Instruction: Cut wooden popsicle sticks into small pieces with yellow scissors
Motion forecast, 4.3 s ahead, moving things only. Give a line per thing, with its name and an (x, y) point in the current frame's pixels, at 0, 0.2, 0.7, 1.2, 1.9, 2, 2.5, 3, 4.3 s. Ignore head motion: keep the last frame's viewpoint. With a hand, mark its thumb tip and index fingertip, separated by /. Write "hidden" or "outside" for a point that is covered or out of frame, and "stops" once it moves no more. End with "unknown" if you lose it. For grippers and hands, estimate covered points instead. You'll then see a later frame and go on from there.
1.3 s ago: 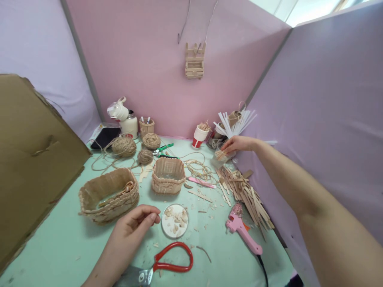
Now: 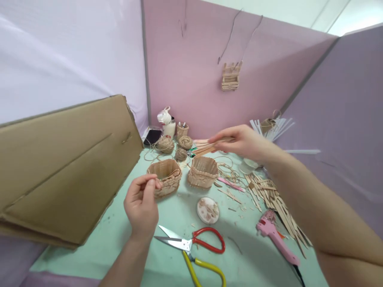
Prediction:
bunch of wooden popsicle sticks: (206, 147) (166, 167) (161, 176) stops
left hand: (154, 181)/(156, 178) (143, 170)/(144, 166) (142, 158)/(144, 157) (140, 160)/(142, 158) (149, 160)/(148, 158) (149, 161)/(148, 159) (149, 161)/(149, 159) (146, 161)/(147, 160) (139, 161)/(144, 165)
right hand: (216, 146)/(209, 144) (176, 160)/(167, 162) (160, 177)/(150, 173) (187, 175)/(194, 180) (271, 265)/(281, 279) (263, 286)/(249, 275) (269, 265)/(247, 239) (253, 250)/(276, 270) (167, 187)/(162, 182)

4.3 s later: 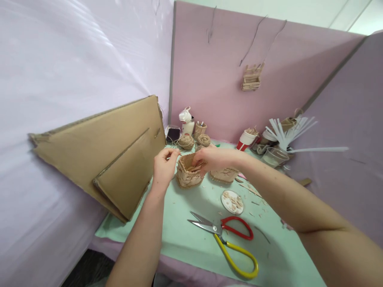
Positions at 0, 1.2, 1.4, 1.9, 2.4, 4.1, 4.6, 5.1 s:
scissors with yellow and red handles: (221, 232) (221, 232) (221, 232) (221, 232) (228, 234) (231, 235) stops
wooden popsicle stick: hidden (227, 188) (231, 203) (230, 197) (229, 192) hidden hidden hidden
left hand: (178, 149)/(180, 154) (215, 172)/(219, 175) (235, 194)/(239, 207) (236, 203)/(233, 208) (235, 199)/(232, 198) (236, 197)/(235, 195) stops
right hand: (202, 173)/(197, 169) (239, 171)/(237, 180) (243, 186)/(237, 189) (240, 250)/(236, 236) (246, 249)/(240, 238) (279, 139)/(279, 135) (289, 146)/(292, 143) (309, 147)/(304, 150)

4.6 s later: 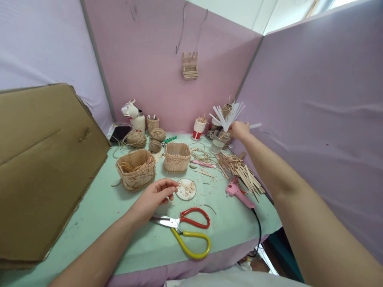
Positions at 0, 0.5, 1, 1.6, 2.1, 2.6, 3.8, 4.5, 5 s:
scissors with yellow and red handles: (179, 225) (179, 225) (179, 225) (180, 226) (196, 230) (222, 222) (221, 228) (223, 229) (225, 232)
wooden popsicle stick: hidden hidden (181, 186) (166, 178) (147, 169) (199, 208) (206, 224) (204, 223) (210, 227)
small cut wooden piece: (169, 199) (168, 198) (182, 197) hidden hidden hidden hidden hidden hidden
left hand: (177, 187)/(179, 186) (177, 187)/(178, 185) (185, 201)/(187, 193) (172, 183)/(172, 177) (155, 174)/(155, 169) (205, 212)/(205, 204) (215, 218)/(215, 225) (213, 215)/(216, 223) (216, 218)/(219, 230)
right hand: (227, 131)/(229, 127) (237, 129)/(235, 132) (194, 194)/(192, 198) (193, 235)/(191, 225) (211, 242)/(210, 237) (226, 235)/(223, 244) (224, 245)/(222, 255) (227, 243)/(224, 253) (228, 246)/(227, 254)

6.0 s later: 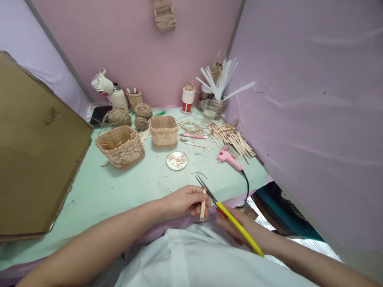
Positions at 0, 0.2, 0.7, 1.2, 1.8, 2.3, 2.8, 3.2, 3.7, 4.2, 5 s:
scissors with yellow and red handles: (218, 204) (218, 207) (216, 205) (214, 207) (211, 204) (208, 213) (209, 198) (206, 190) (199, 187) (206, 168) (200, 183)
wooden popsicle stick: (203, 204) (201, 207) (196, 207) (186, 204) (190, 198) (186, 206) (178, 200) (175, 197) (175, 189) (181, 194) (180, 182)
left hand: (209, 196)/(210, 205) (208, 198)/(208, 210) (206, 200)/(204, 212) (197, 199)/(196, 211) (195, 194)/(196, 208) (190, 205)/(186, 218) (184, 192)/(189, 206) (180, 188)/(189, 196) (181, 188)/(180, 187) (183, 188)/(185, 196) (184, 178)/(186, 183)
right hand: (216, 219)/(224, 225) (216, 222)/(225, 226) (213, 218)/(224, 224) (213, 220)/(222, 226) (209, 213)/(219, 224) (208, 223)/(217, 230) (209, 207)/(217, 219) (205, 196)/(213, 211) (198, 194)/(205, 208) (190, 185)/(198, 181) (198, 196)/(205, 200)

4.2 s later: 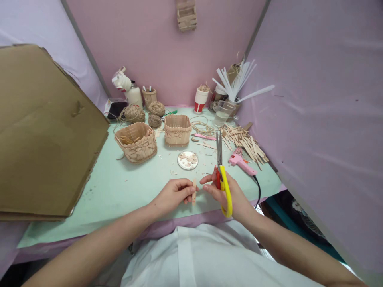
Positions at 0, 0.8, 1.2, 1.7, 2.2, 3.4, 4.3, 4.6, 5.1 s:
scissors with yellow and red handles: (221, 169) (214, 183) (214, 187) (208, 185) (208, 185) (202, 177) (219, 168) (222, 170) (212, 175)
wooden popsicle stick: (194, 192) (194, 181) (198, 181) (196, 183) (195, 183) (192, 176) (179, 165) (181, 165) (182, 171)
left hand: (197, 187)/(198, 195) (199, 177)/(200, 182) (202, 175)/(202, 181) (199, 176)/(199, 183) (198, 176)/(198, 183) (196, 171)/(194, 176) (183, 158)/(182, 164) (184, 160)/(182, 162) (187, 167)/(188, 167)
right hand: (204, 184)/(211, 182) (212, 196)/(218, 201) (213, 197)/(223, 205) (208, 194)/(220, 204) (208, 198)/(220, 204) (199, 184)/(210, 195) (219, 173)/(227, 189) (220, 177)/(225, 191) (212, 182)/(216, 194)

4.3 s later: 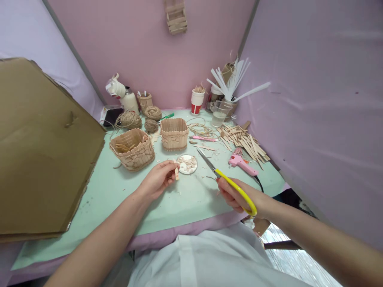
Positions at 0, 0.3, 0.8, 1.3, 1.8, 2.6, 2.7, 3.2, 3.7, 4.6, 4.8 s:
scissors with yellow and red handles: (217, 172) (220, 174) (211, 180) (208, 185) (217, 175) (220, 179) (220, 184) (224, 198) (226, 205) (234, 219) (231, 215)
wooden popsicle stick: (177, 171) (178, 171) (179, 178) (184, 179) (190, 183) (195, 191) (193, 189) (198, 204) (198, 209) (205, 210) (203, 209)
left hand: (180, 164)/(180, 170) (181, 166)/(179, 168) (185, 173)/(185, 172) (188, 178)/(188, 174) (192, 185)/(190, 184) (200, 189)/(199, 188) (198, 187)/(196, 185) (205, 196)/(204, 200) (205, 202)/(205, 206) (209, 213)/(210, 211) (208, 207)/(209, 207)
right hand: (218, 178)/(228, 194) (219, 182)/(225, 196) (211, 189)/(216, 200) (208, 195)/(214, 206) (203, 192)/(208, 197) (218, 193)/(223, 186) (222, 196)/(227, 187) (227, 205)/(233, 199) (228, 214)/(232, 205) (240, 237)/(259, 257) (234, 230)/(239, 225)

